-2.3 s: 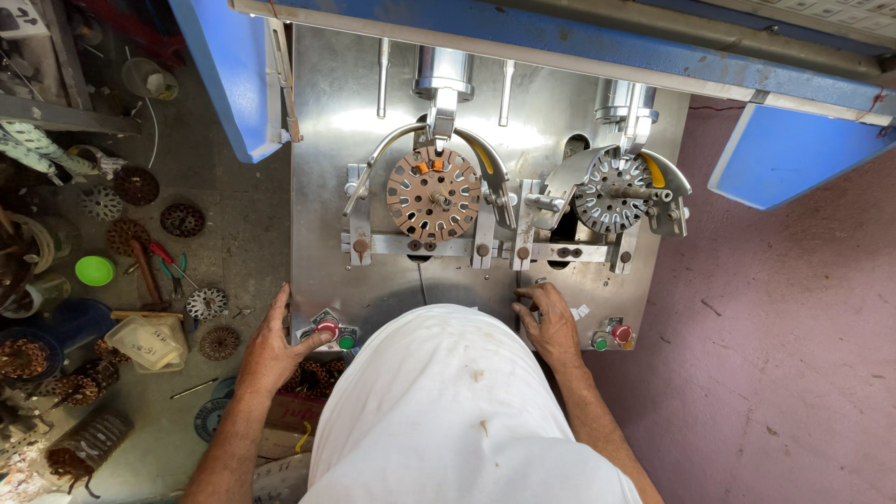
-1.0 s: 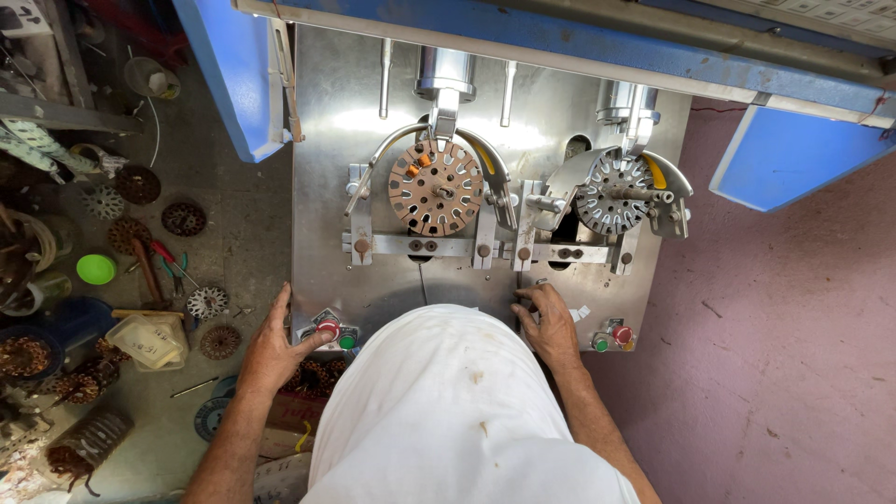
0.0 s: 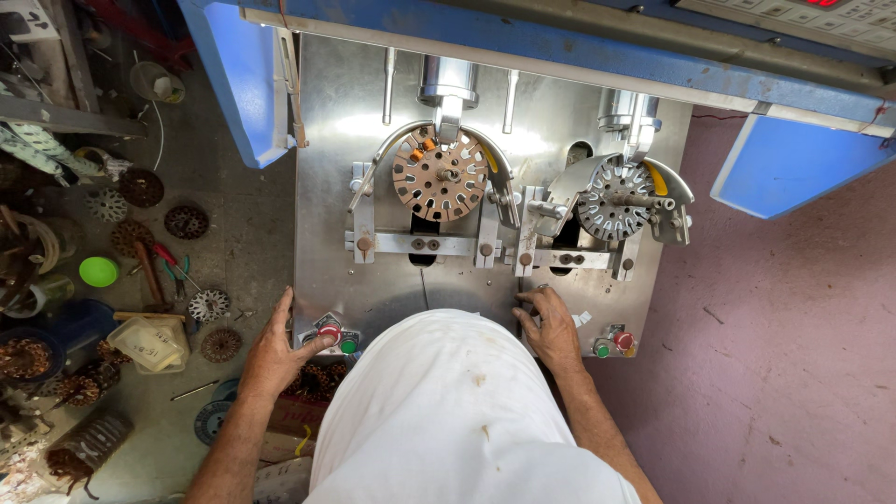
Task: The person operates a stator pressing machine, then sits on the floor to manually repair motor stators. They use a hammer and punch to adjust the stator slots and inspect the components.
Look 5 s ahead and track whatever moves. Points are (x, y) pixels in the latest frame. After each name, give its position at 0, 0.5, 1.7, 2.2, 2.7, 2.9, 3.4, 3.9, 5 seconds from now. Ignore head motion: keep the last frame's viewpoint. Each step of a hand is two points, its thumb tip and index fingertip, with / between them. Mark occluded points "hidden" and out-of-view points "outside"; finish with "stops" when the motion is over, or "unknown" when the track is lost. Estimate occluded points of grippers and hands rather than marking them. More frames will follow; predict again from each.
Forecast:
left hand: (336, 342)/(287, 291) (336, 343)/(286, 290) (339, 340)/(291, 282) (337, 335)/(306, 288) (335, 335)/(308, 292) (336, 336)/(309, 292) (337, 335)/(308, 289) (336, 337)/(306, 282) (337, 336)/(295, 277)
right hand: (513, 313)/(519, 298) (512, 311)/(518, 297) (517, 316)/(525, 299) (510, 344)/(518, 326) (505, 367)/(517, 350) (506, 373)/(517, 355) (503, 374)/(514, 357) (513, 367)/(523, 349) (543, 332)/(550, 315)

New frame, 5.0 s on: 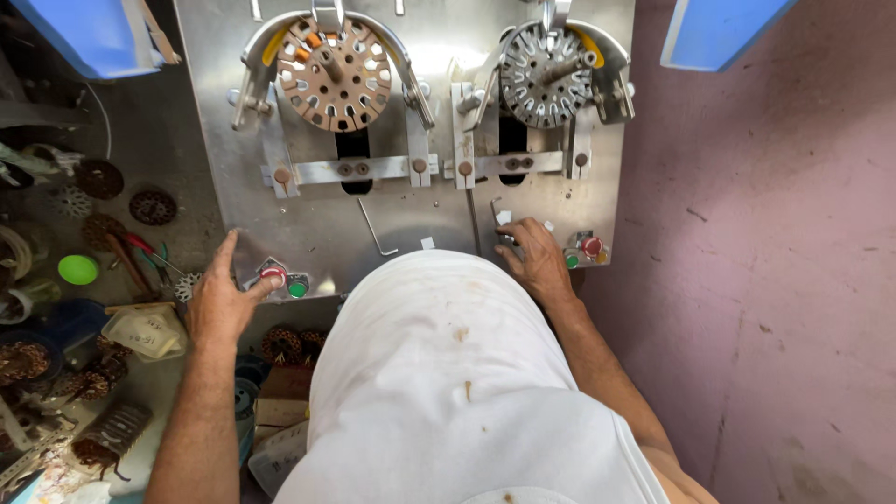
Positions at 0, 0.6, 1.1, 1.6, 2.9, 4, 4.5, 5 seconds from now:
left hand: (285, 287)/(229, 232) (286, 293)/(253, 254) (278, 327)/(250, 289) (319, 348)/(305, 335) (206, 417)/(209, 412) (88, 242)/(106, 238) (63, 210)/(88, 199) (281, 276)/(289, 287)
right hand: (499, 252)/(503, 233) (436, 262)/(439, 243) (384, 261)/(396, 253) (402, 261)/(406, 248) (169, 289)/(176, 273) outside (49, 149)/(78, 145) (161, 213)/(146, 218)

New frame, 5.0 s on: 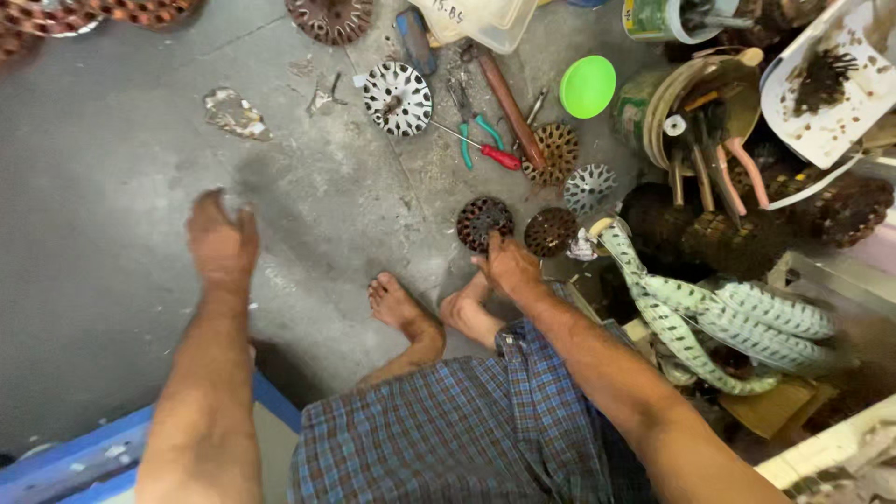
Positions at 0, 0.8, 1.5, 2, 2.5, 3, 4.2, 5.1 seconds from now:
dark wound stator with steel shaft: (484, 224) (482, 167) (547, 308) (539, 288) (503, 252) (483, 220) (310, 160) (279, 171)
left hand: (249, 209)/(218, 188) (194, 181)/(137, 162) unknown
right hand: (476, 259)/(497, 233) (504, 177)/(518, 170) (594, 340)/(590, 326) (590, 330)/(582, 307) (536, 257)/(519, 227) (511, 200)/(492, 171) (415, 281)/(418, 273) (493, 198)/(507, 179)

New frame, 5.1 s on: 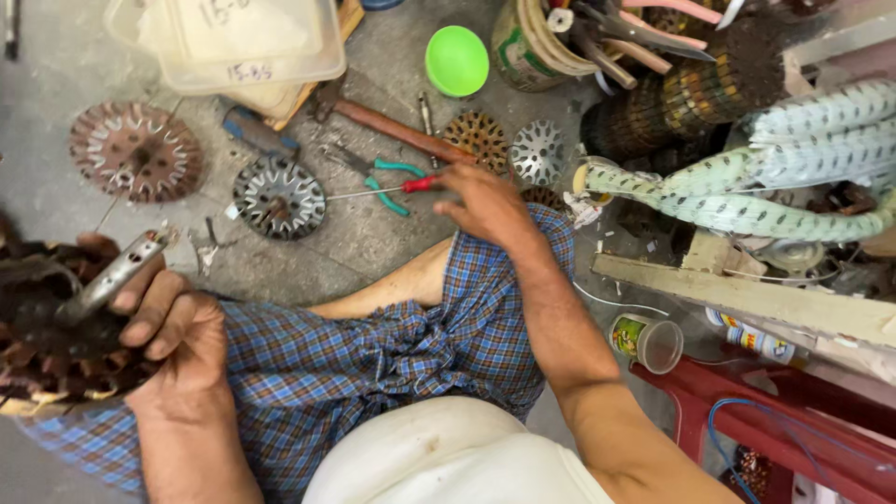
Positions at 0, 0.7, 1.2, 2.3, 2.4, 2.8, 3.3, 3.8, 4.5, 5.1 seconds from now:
dark wound stator with steel shaft: (63, 329) (40, 338) (8, 355) hidden hidden (247, 366) (506, 396) (321, 333) (309, 301) (320, 291)
translucent plastic box marked 15-BS: (249, 35) (249, 35) outside hidden hidden hidden (120, 0) stops
left hand: (91, 291)/(98, 263) (59, 311)/(70, 248) (40, 308)/(46, 258) (75, 309)/(80, 334) (78, 315)/(87, 332) (265, 360)/(300, 353) (468, 365)/(492, 356) (295, 303)/(339, 297) (284, 280)/(332, 273) (314, 267)/(347, 252)
right hand: (437, 206)/(438, 177) (356, 90)/(364, 72) (197, 54)/(205, 42) (403, 385)/(390, 356) (463, 380)/(454, 364) (541, 270)/(541, 266) (483, 261)/(480, 253) (548, 290)/(552, 277) (598, 91)/(601, 26) (589, 89)/outside

